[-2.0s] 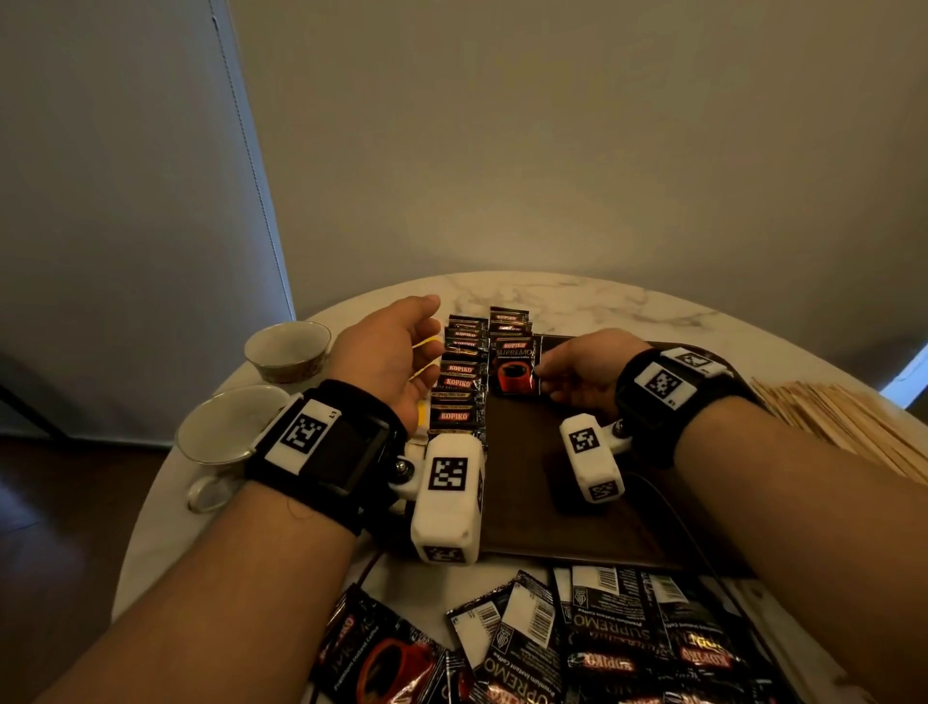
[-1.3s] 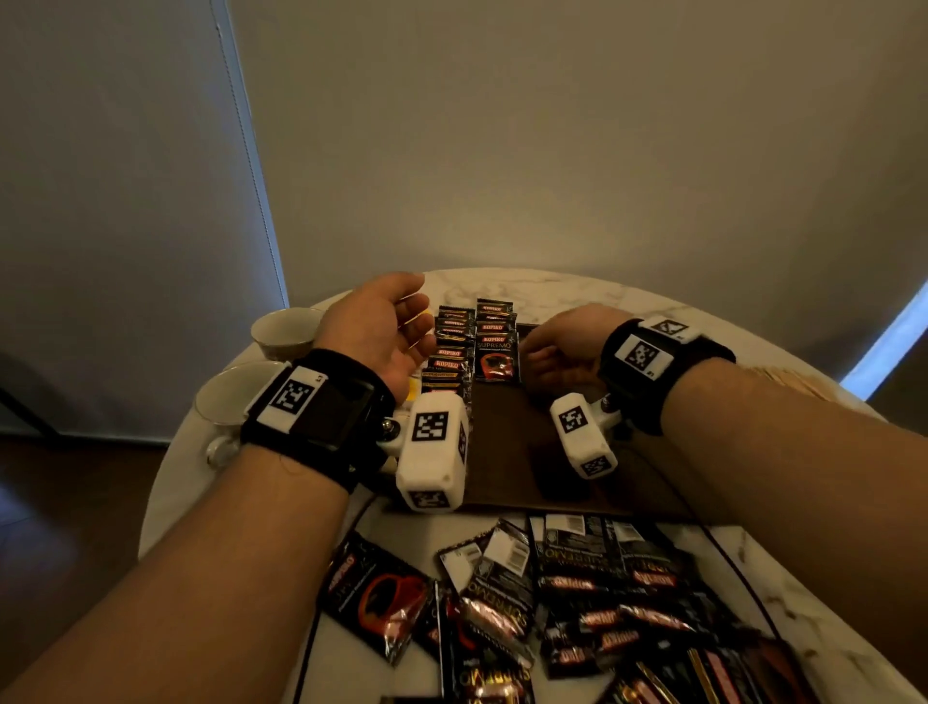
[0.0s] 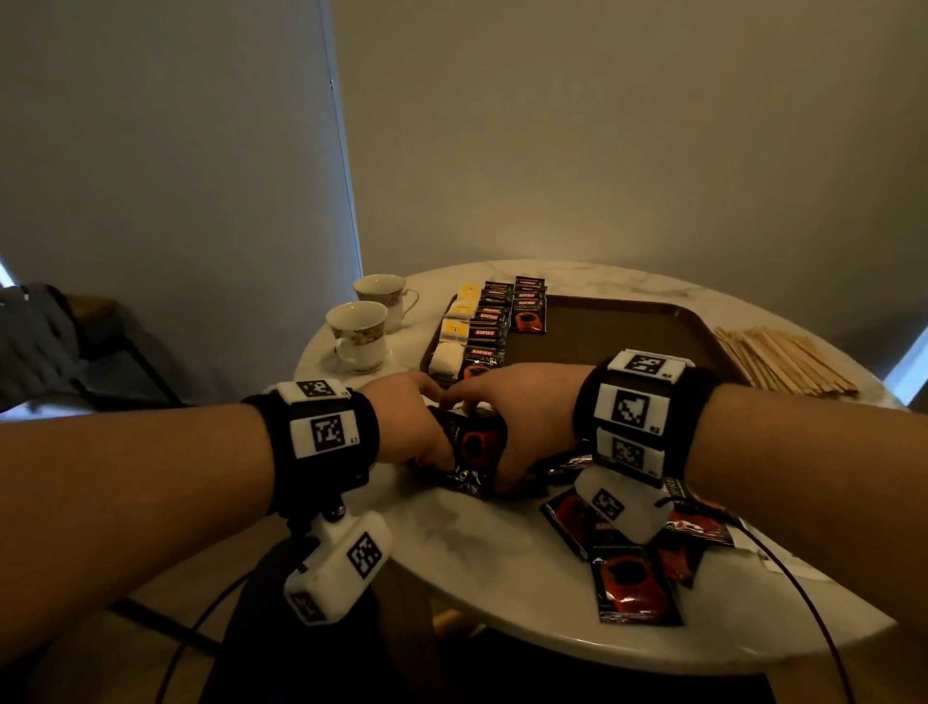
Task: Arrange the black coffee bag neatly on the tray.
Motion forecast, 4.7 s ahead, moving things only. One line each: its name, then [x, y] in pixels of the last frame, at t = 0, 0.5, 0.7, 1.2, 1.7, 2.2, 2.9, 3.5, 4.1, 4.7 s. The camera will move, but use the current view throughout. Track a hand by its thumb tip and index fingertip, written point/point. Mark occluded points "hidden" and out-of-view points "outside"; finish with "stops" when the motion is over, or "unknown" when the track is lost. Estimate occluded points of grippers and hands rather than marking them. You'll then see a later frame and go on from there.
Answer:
bunch of black coffee sachets: [470, 447] [461, 430] [456, 419] [491, 330] [516, 306] [529, 304] [532, 282] [505, 292] [500, 273] [492, 277]
left hand: [456, 471]/[446, 400] [431, 442]/[446, 413] [445, 418]/[454, 400] [469, 369]/[447, 344] [508, 338]/[501, 320] [524, 277]/[525, 284] [509, 231]/[536, 257] [529, 264]/[540, 272] [517, 265]/[518, 260] [526, 286]/[524, 276]
right hand: [491, 492]/[441, 404] [466, 455]/[433, 393] [449, 482]/[423, 392] [486, 339]/[486, 297] [526, 302]/[522, 277] [551, 293]/[538, 246] [549, 276]/[546, 247] [527, 281]/[535, 252] [543, 274]/[542, 271] [538, 278]/[537, 260]

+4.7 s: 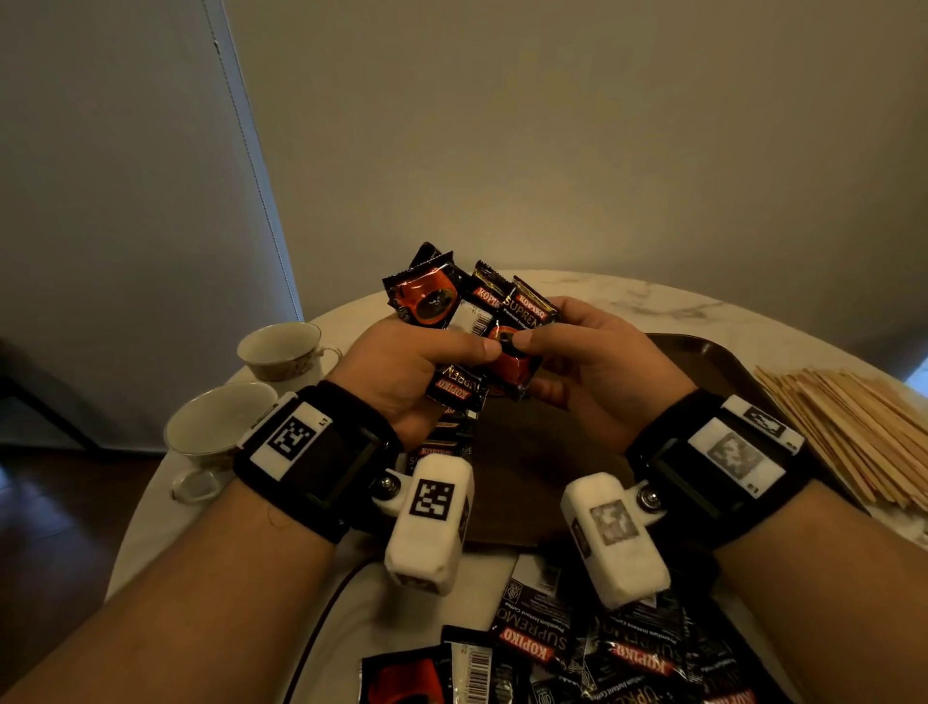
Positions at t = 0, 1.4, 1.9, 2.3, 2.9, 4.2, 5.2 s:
bunch of black coffee sachets: [450, 316] [396, 286] [395, 286] [395, 287] [411, 297] [438, 306] [403, 298]
black coffee sachet with red cup print: [518, 338] [503, 384] [498, 382] [499, 383] [500, 379] hidden hidden
black coffee sachet with red cup print: hidden hidden hidden hidden hidden [497, 331] [503, 391]
left hand: [498, 358]/[494, 328] [438, 311]/[439, 309] [439, 314]/[441, 312] [439, 313]/[443, 311] [450, 309]/[454, 313] [486, 350]/[484, 327] [444, 318]/[438, 315]
right hand: [516, 339]/[513, 306] [524, 375]/[528, 375] [526, 376]/[526, 376] [514, 388]/[523, 388] [514, 326]/[518, 353] [507, 340]/[513, 324] [532, 387]/[528, 385]

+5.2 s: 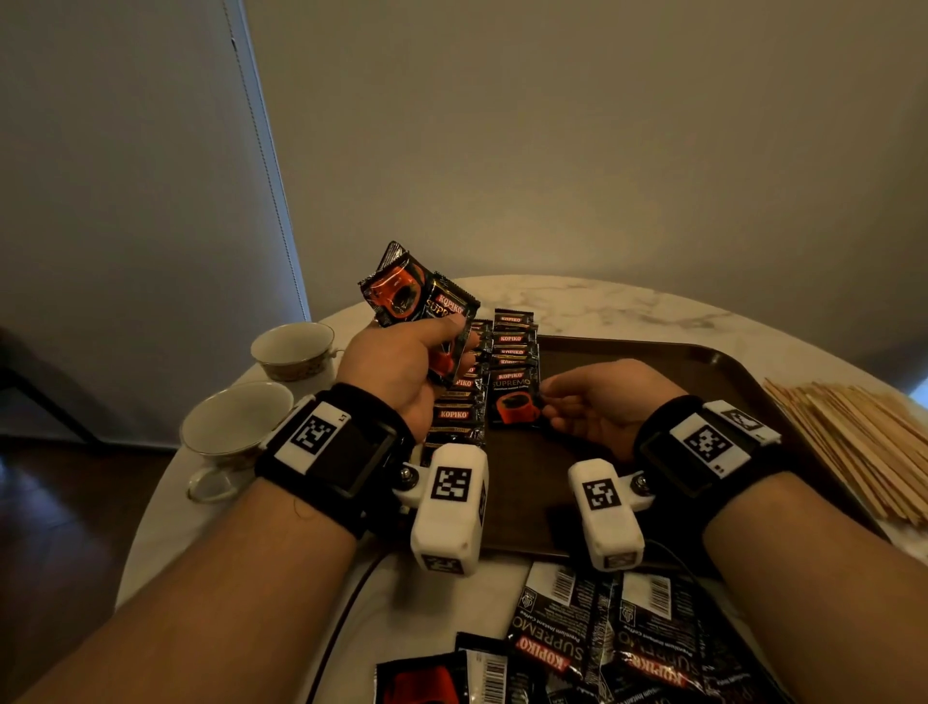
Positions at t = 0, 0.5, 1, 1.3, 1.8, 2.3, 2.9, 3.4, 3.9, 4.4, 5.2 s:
bunch of black coffee sachets: [419, 302] [414, 296] [446, 308] [451, 316] [455, 317] [434, 304] [418, 304] [418, 302] [468, 329] [432, 319] [450, 307]
black coffee sachet with red cup print: hidden hidden [492, 341] [522, 336] [521, 346] [505, 324] [514, 414] stops
left hand: [460, 323]/[453, 320] [455, 320]/[452, 318] [492, 326]/[491, 320] [483, 350]/[474, 330] [504, 366]/[490, 337] [478, 333]/[469, 321] [450, 315]/[457, 316] [453, 314]/[458, 313] [503, 352]/[501, 345] [462, 322]/[471, 317] [506, 358]/[496, 334]
right hand: [544, 394]/[539, 392] [541, 378]/[541, 385] [514, 350]/[512, 345] [541, 319]/[544, 321] [547, 311]/[537, 315] [523, 347]/[529, 338] [542, 411]/[537, 407] [535, 390]/[537, 404] [525, 321]/[513, 338] [543, 330]/[531, 331] [556, 274]/[549, 285]

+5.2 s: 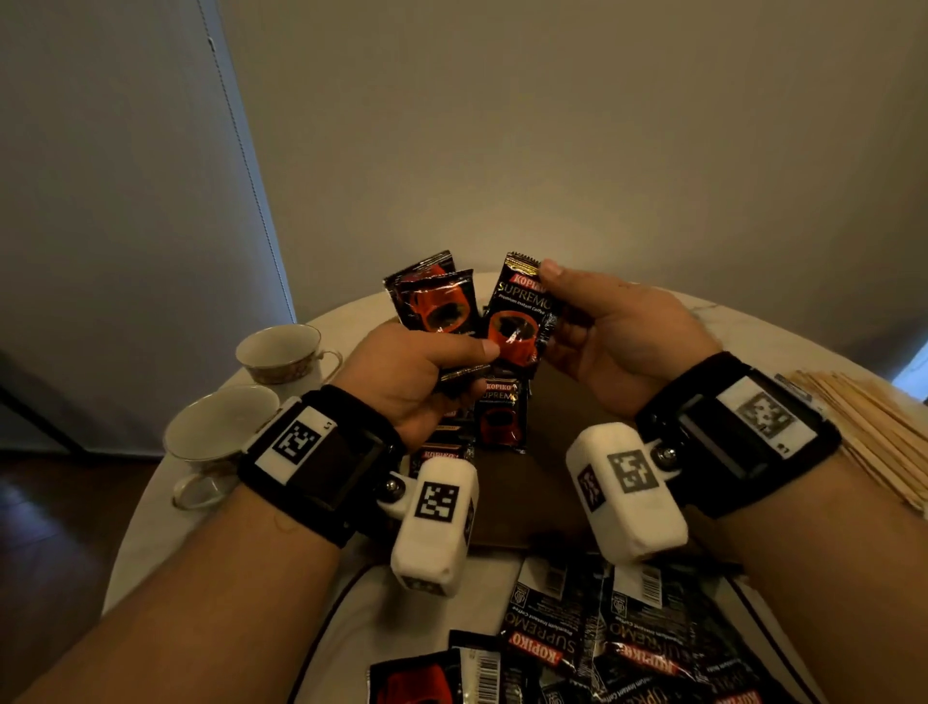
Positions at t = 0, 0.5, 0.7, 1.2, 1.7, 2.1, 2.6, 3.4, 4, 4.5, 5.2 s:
bunch of black coffee sachets: [435, 305] [386, 298] [388, 298] [394, 302] [434, 313] [422, 296] [425, 288] [396, 295] [400, 294] [441, 320] [433, 307]
black coffee sachet with red cup print: [521, 314] [508, 397] [506, 423] [499, 427] [501, 432] [501, 432] [501, 432] hidden hidden hidden hidden
black coffee sachet with red cup print: hidden hidden hidden hidden hidden [501, 307] [515, 348] [514, 414] [503, 448] [503, 456] [503, 456]
left hand: [493, 354]/[482, 330] [435, 309]/[431, 310] [435, 309]/[433, 310] [441, 313]/[436, 312] [476, 331]/[475, 329] [490, 339]/[484, 321] [494, 320]/[467, 311] [453, 319]/[441, 320] [452, 319]/[444, 318] [472, 331]/[466, 325] [483, 329]/[482, 325]
right hand: [541, 269]/[533, 280] [536, 383]/[536, 373] [535, 407]/[535, 398] [527, 411]/[527, 405] [516, 310]/[517, 328] [524, 318]/[523, 302] [503, 341]/[495, 330] [529, 378]/[524, 373] [520, 411]/[517, 404] [494, 345]/[501, 357] [539, 352]/[538, 339]

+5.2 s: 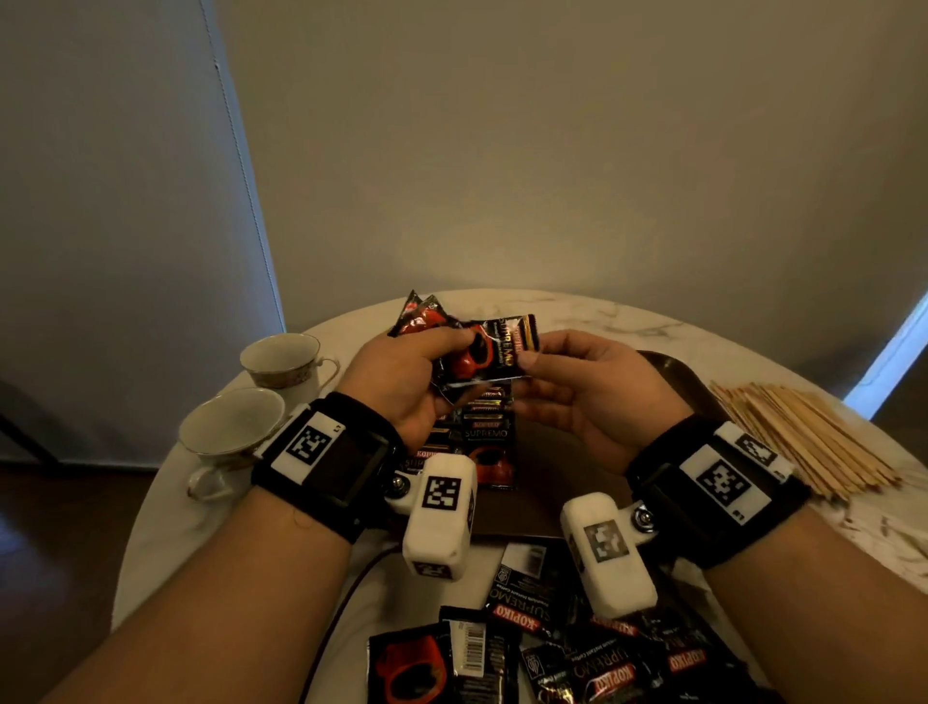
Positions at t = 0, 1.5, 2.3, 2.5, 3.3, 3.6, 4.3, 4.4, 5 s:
bunch of black coffee sachets: [428, 319] [401, 356] [429, 354] [420, 351] [426, 350] hidden hidden hidden hidden
black coffee sachet with red cup print: [489, 350] [488, 462] [491, 471] [491, 471] [491, 471] [491, 471] hidden hidden hidden
black coffee sachet with red cup print: hidden hidden [496, 378] [488, 378] [500, 364] [506, 415] [493, 480] stops
left hand: [471, 339]/[470, 336] [423, 359]/[434, 360] [480, 379]/[477, 369] [477, 378]/[474, 368] [490, 396]/[482, 375] [422, 341]/[429, 345] stops
right hand: [521, 361]/[521, 349] [514, 444]/[512, 443] [532, 362]/[522, 358] [522, 381]/[510, 363] [530, 370]/[532, 360] [532, 408]/[525, 397] [510, 454]/[520, 441] [521, 439]/[521, 439] [523, 447]/[516, 452]

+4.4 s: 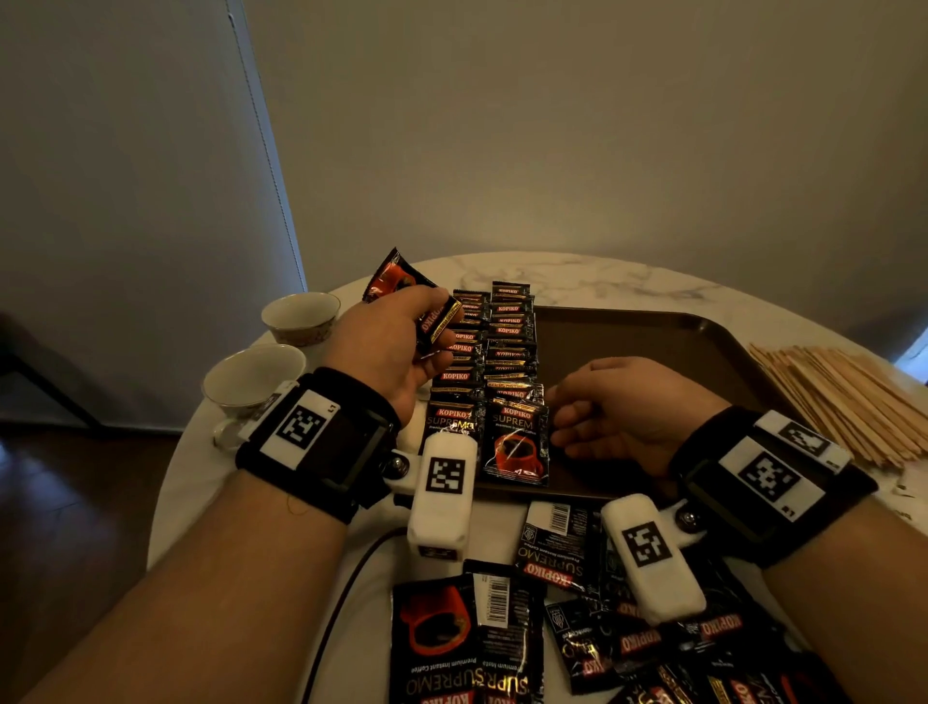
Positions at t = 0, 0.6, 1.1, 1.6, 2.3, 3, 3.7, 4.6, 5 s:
black coffee sachet with red cup print: [413, 298] [415, 302] [416, 303] [457, 321] [540, 328] [528, 307] [561, 305] [552, 308] [550, 311]
left hand: [440, 293]/[442, 299] [443, 298]/[444, 303] [445, 299]/[447, 306] [484, 341]/[480, 337] [507, 328]/[518, 329] [512, 328]/[494, 326] [445, 289]/[447, 294] [442, 292]/[443, 295] [442, 292]/[440, 296]
right hand: [547, 398]/[547, 399] [548, 406]/[541, 411] [555, 395]/[549, 403] [546, 354]/[545, 358] [580, 310]/[572, 317] [544, 340]/[547, 335] [574, 312]/[578, 315] [565, 323]/[574, 323] [562, 316]/[574, 324]

